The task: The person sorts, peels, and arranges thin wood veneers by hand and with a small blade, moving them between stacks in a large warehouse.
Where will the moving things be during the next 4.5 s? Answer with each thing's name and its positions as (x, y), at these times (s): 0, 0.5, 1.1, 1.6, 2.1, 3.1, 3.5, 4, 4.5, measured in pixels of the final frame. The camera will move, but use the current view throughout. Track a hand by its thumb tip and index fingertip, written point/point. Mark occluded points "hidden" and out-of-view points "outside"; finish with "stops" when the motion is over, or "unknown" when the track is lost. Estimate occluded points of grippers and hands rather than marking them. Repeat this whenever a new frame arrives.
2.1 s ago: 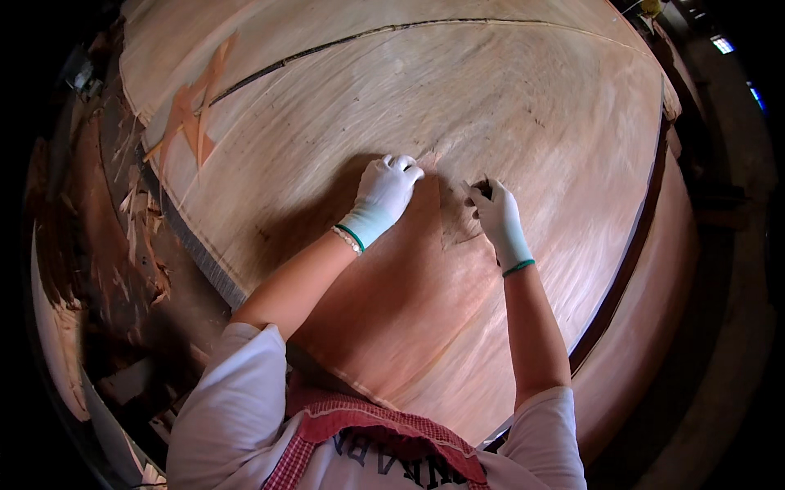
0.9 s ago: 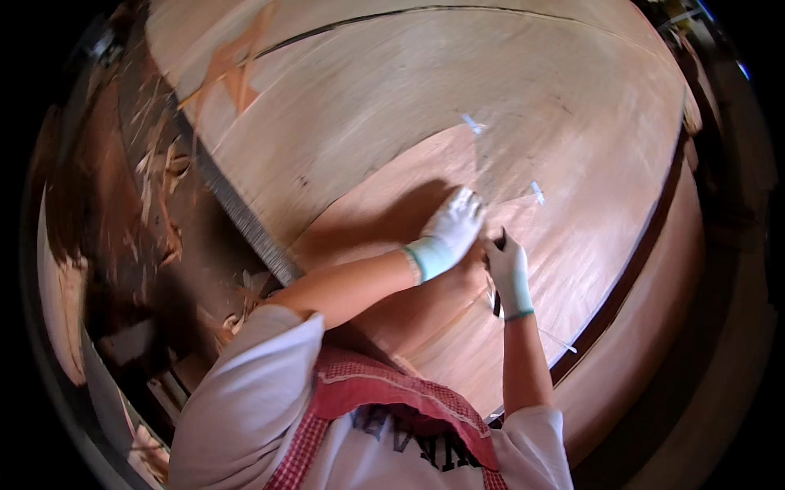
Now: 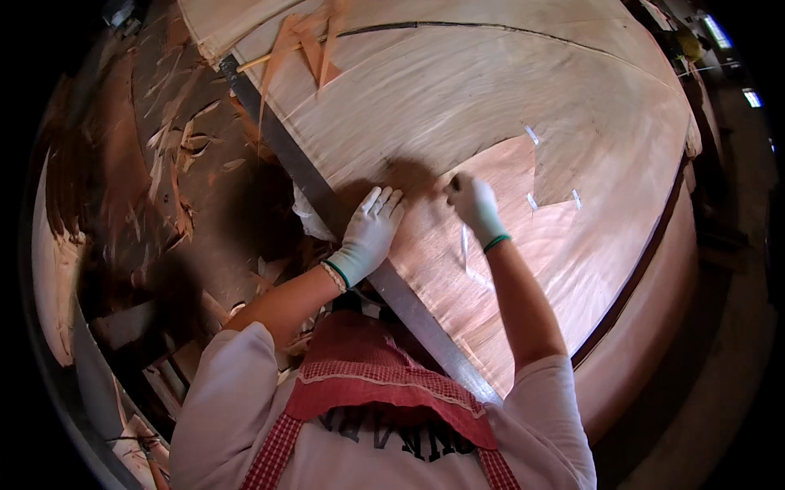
small black-handled knife: (456, 185) (504, 249) (535, 356) (491, 325) (519, 433) (587, 408) (620, 390) (708, 355) (706, 354)
large pale veneer sheet: (491, 86) (491, 86) (491, 86) (491, 86) (491, 86) (536, 89) (523, 85) (524, 79) (582, 86)
pink two-pointed veneer patch: (485, 239) (485, 239) (485, 239) (485, 239) (485, 239) (477, 232) (488, 218) (520, 173) (533, 124)
tan two-pointed veneer offcut: hidden hidden hidden hidden hidden hidden (439, 285) (475, 261) (289, 226)
white tape strip: (469, 257) (524, 306) (521, 322) (527, 373) (496, 426) hidden hidden hidden hidden
left hand: (389, 221)/(403, 199) (453, 181)/(455, 166) (529, 272)/(531, 272) (463, 320)/(488, 309) (461, 295)/(480, 294) (343, 233)/(354, 218) (380, 269)/(378, 263) (403, 254)/(409, 230) (220, 231)/(223, 227)
right hand: (443, 187)/(450, 189) (491, 244)/(494, 251) (558, 336)/(554, 337) (482, 320)/(483, 321) (518, 433)/(518, 431) (519, 392)/(518, 392) (669, 370)/(662, 367) (752, 348)/(749, 351) (748, 347)/(745, 349)

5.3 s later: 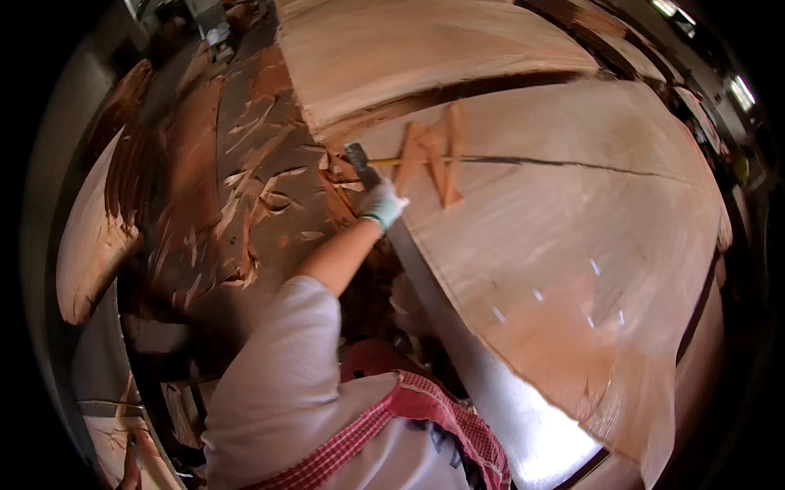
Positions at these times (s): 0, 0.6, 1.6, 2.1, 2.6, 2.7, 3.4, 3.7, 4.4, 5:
small black-handled knife: (641, 446) (575, 451) (463, 188) (397, 197) (323, 211) (321, 224) (272, 489) (287, 479) (260, 446) hidden
large pale veneer sheet: (601, 208) (569, 201) (628, 258) stops
pink two-pointed veneer patch: (558, 337) (556, 353) stops
pointed orange veneer scrap: (415, 149) (233, 137) hidden hidden hidden hidden hidden hidden hidden hidden
narrow orange veneer scrap: (455, 145) (455, 145) (453, 129) (335, 120) (317, 170) (316, 186) hidden hidden hidden hidden
left hand: (406, 200)/(388, 190) (238, 187)/(238, 190) (266, 203)/(270, 201) (301, 154)/(310, 157) (322, 137)/(329, 134) (334, 141)/(344, 140) (294, 335)/(306, 338) (284, 355)/(295, 359) outside/(328, 489) unknown
right hand: (644, 453)/(654, 450) (608, 436)/(609, 434) (461, 188)/(466, 190) (294, 178)/(309, 169) (313, 205)/(323, 210) (313, 218)/(323, 223) (280, 480)/(274, 487) (286, 476)/(283, 479) (254, 440)/(260, 440) (268, 444)/(271, 437)

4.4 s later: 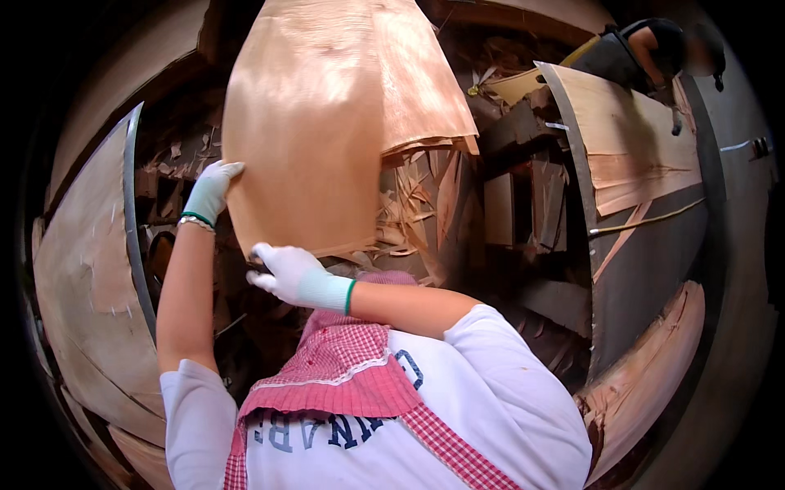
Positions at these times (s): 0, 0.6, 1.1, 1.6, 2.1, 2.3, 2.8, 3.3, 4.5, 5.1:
small black-handled knife: (256, 260) hidden hidden hidden (194, 405) (164, 402) (104, 391) (72, 384) (83, 408) (100, 413)
long orange veneer sheet: (307, 129) (79, 211) (185, 479) outside outside outside (163, 482) (125, 461) hidden (76, 370)
right hand: (253, 275)/(264, 263) (245, 264)/(250, 268) (141, 381)/(145, 388) (188, 420)/(194, 423) (165, 396)/(174, 390) (150, 384)/(155, 388) (87, 387)/(90, 378) (62, 382)/(63, 377) (74, 402)/(76, 404) (94, 403)/(95, 406)

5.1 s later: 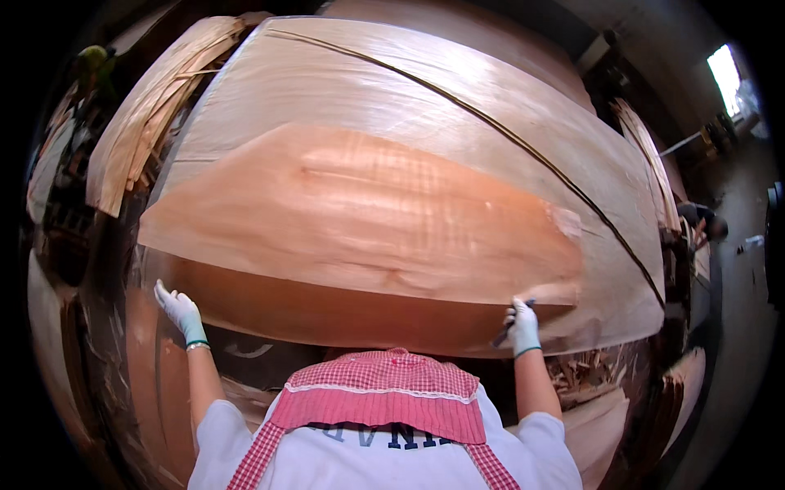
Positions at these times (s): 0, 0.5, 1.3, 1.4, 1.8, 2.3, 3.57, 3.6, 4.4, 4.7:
small black-handled knife: (512, 323) (471, 331) (495, 213) (470, 197) (415, 140) (352, 163) (462, 172) (462, 156) (439, 149) (445, 156)
long orange veneer sheet: (368, 220) (390, 224) (369, 219) (351, 215) (325, 193) (336, 201) (336, 201) (336, 201) (329, 201) (334, 186)
left hand: (175, 290)/(157, 274) (335, 182)/(336, 167) (301, 159)/(305, 156) (265, 153)/(269, 148) (364, 168)/(366, 154) (317, 154)/(313, 142) (333, 158)/(319, 143) (335, 157)/(322, 141) (333, 166)/(336, 157) (331, 168)/(334, 163)
right hand: (514, 297)/(517, 303) (463, 324)/(461, 335) (492, 214)/(492, 207) (468, 197)/(468, 193) (413, 143)/(415, 139) (362, 163)/(368, 166) (455, 176)/(461, 174) (455, 167)/(460, 164) (443, 156)/(445, 149) (453, 158)/(454, 151)

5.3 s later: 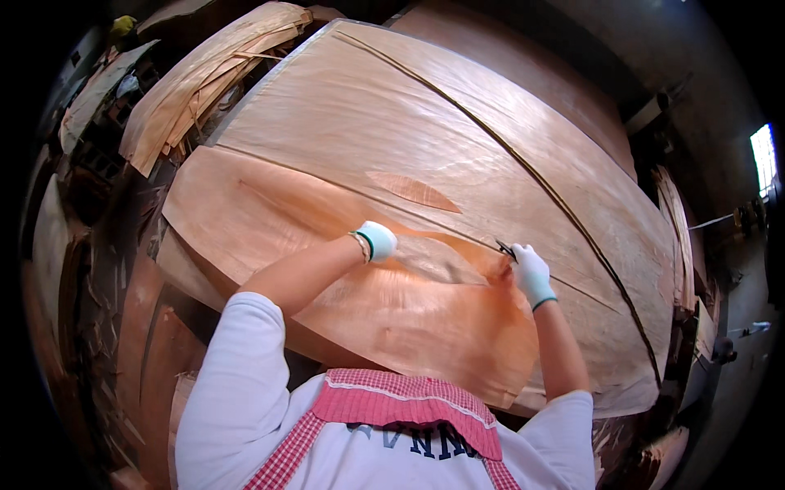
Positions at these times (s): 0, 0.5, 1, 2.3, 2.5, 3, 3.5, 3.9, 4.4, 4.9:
small black-handled knife: (507, 251) (531, 374) hidden (386, 256) (386, 239) (429, 242) (464, 240) (525, 243) (521, 405) hidden
long orange veneer sheet: (356, 282) (346, 291) (350, 289) (331, 274) (331, 274) (331, 274) (331, 274) (331, 274) (331, 274) (317, 263)
white tape strip: hidden hidden hidden (366, 229) (371, 202) (411, 214) (454, 221) (511, 232) hidden hidden
left hand: (378, 250)/(380, 251) (385, 271)/(386, 268) (397, 353)/(418, 338) (352, 184)/(351, 180) (366, 163)/(364, 156) (383, 178)/(377, 160) (458, 196)/(453, 171) (454, 177)/(453, 163) (186, 252)/(178, 259) (199, 239)/(195, 246)
right hand: (514, 261)/(516, 252) (519, 369)/(516, 363) (452, 457)/(446, 460) (380, 254)/(379, 260) (377, 226)/(374, 233) (418, 228)/(416, 234) (458, 224)/(453, 230) (518, 237)/(517, 237) (523, 406)/(517, 406) (464, 437)/(457, 430)

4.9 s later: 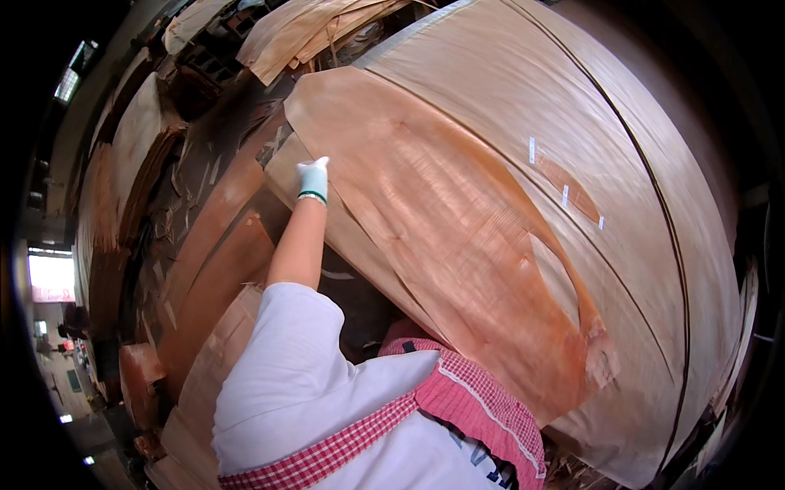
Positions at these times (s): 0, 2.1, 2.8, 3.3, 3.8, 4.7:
small black-handled knife: hidden outside outside outside outside (672, 456)
long orange veneer sheet: (448, 220) hidden (684, 343) (650, 348) stops
white tape strip: hidden outside outside outside outside (669, 458)
right hand: (515, 446)/(510, 437) outside outside outside outside (669, 460)/(668, 459)

